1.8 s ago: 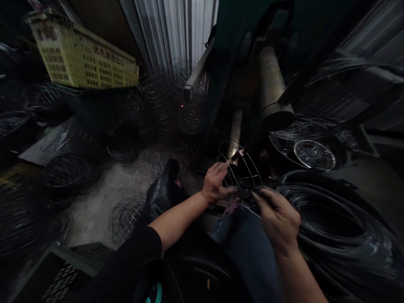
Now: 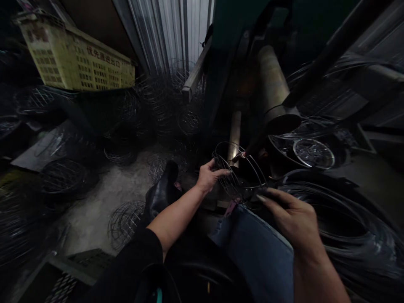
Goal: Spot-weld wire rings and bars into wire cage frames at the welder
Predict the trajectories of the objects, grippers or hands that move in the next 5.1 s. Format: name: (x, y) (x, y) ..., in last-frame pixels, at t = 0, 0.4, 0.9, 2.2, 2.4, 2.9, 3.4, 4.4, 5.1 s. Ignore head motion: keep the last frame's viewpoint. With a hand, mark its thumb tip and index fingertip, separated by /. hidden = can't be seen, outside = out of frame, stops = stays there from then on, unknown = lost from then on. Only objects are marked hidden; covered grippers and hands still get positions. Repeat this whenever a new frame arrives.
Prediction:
left hand: (230, 171)/(225, 163) (223, 163)/(221, 164) (225, 163)/(222, 167) (219, 160)/(222, 170) (224, 180)/(220, 169) (234, 188)/(229, 167) (233, 177)/(225, 158) (230, 171)/(224, 164) (233, 171)/(228, 163)
right hand: (261, 192)/(262, 189) (251, 167)/(247, 167) (257, 183)/(263, 179) (251, 167)/(247, 166) (261, 188)/(265, 180) (258, 193)/(258, 188) (252, 173)/(249, 171) (252, 178)/(250, 177) (251, 175)/(250, 173)

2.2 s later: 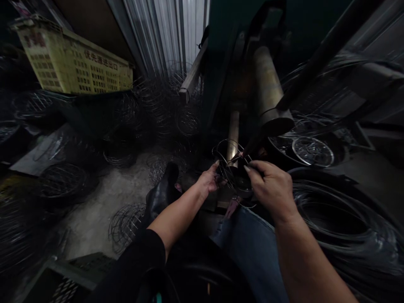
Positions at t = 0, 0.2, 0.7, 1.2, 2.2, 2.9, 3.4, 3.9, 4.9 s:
round wire cage frame: (235, 173) (238, 172) (239, 177) (235, 172) (233, 171) (235, 170) (234, 175) (246, 179) (238, 183)
left hand: (218, 161)/(222, 170) (224, 181)/(220, 170) (234, 188)/(229, 168) (233, 178)/(225, 159) (230, 172)/(224, 165) (233, 171)/(228, 163) (233, 175)/(227, 169) (239, 189)/(232, 174) (238, 200)/(245, 196)
right hand: (251, 168)/(247, 167) (262, 189)/(265, 180) (259, 194)/(258, 189) (252, 173)/(249, 172) (252, 179)/(250, 178) (251, 176)/(250, 174) (254, 178)/(253, 176) (229, 231)/(233, 206) (214, 229)/(222, 206)

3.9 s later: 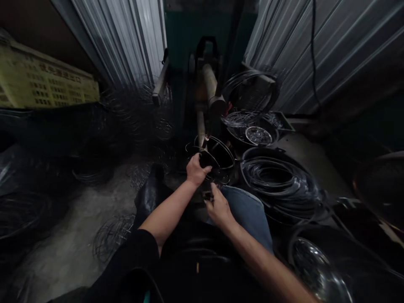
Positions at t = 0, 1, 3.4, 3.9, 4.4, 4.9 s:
round wire cage frame: (112, 238) (112, 238) (116, 246) (115, 245) (122, 197) (202, 200)
left hand: (210, 168)/(203, 158) (211, 177)/(216, 173) (138, 243)/(125, 240) (140, 236)/(138, 235) (124, 221)/(134, 210) (192, 210)/(192, 180)
right hand: (208, 201)/(209, 183) (198, 206)/(201, 187) unknown

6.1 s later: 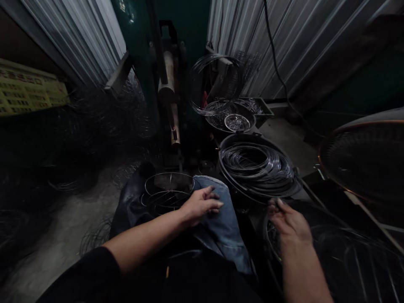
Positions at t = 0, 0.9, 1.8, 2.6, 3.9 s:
round wire cage frame: (168, 192) (168, 192) (167, 193) (177, 155) (176, 143)
thin wire ring: (281, 236) (223, 194) (167, 193) (174, 148) (173, 137)
left hand: (224, 204)/(219, 191) (200, 196)/(201, 189) (154, 205)/(151, 182) (162, 163)/(168, 156) (163, 146)/(168, 141)
right hand: (272, 201)/(277, 200) (253, 201)/(255, 197) (157, 167)/(152, 167) (182, 143)/(185, 145) (182, 132)/(184, 134)

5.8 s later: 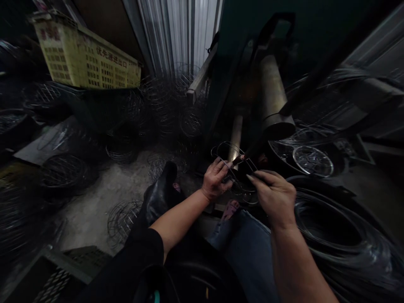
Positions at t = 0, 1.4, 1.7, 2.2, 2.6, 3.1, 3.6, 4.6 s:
left hand: (234, 180)/(233, 165) (231, 176)/(221, 157) (231, 176)/(221, 159) (224, 169)/(219, 160) (227, 171)/(222, 164) (223, 175)/(219, 169) (226, 172)/(222, 171) (231, 171)/(231, 178)
right hand: (251, 174)/(251, 175) (255, 173)/(253, 174) (263, 196)/(265, 193) (254, 172)/(250, 173) (255, 177)/(256, 176) (256, 184)/(254, 183) (251, 167)/(248, 170) (251, 171)/(246, 172)

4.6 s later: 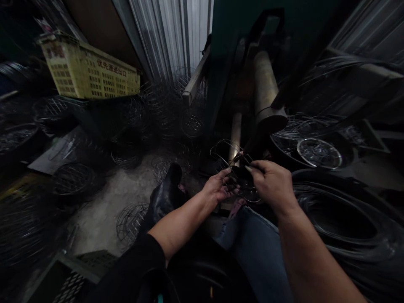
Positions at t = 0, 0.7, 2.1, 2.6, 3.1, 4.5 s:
left hand: (232, 169)/(233, 175) (234, 186)/(235, 171) (234, 186)/(232, 171) (236, 183)/(226, 163) (237, 183)/(227, 161) (231, 175)/(223, 162)
right hand: (250, 166)/(246, 168) (258, 194)/(257, 191) (260, 194)/(259, 192) (252, 172)/(247, 171) (249, 162)/(245, 162) (250, 167)/(248, 170)

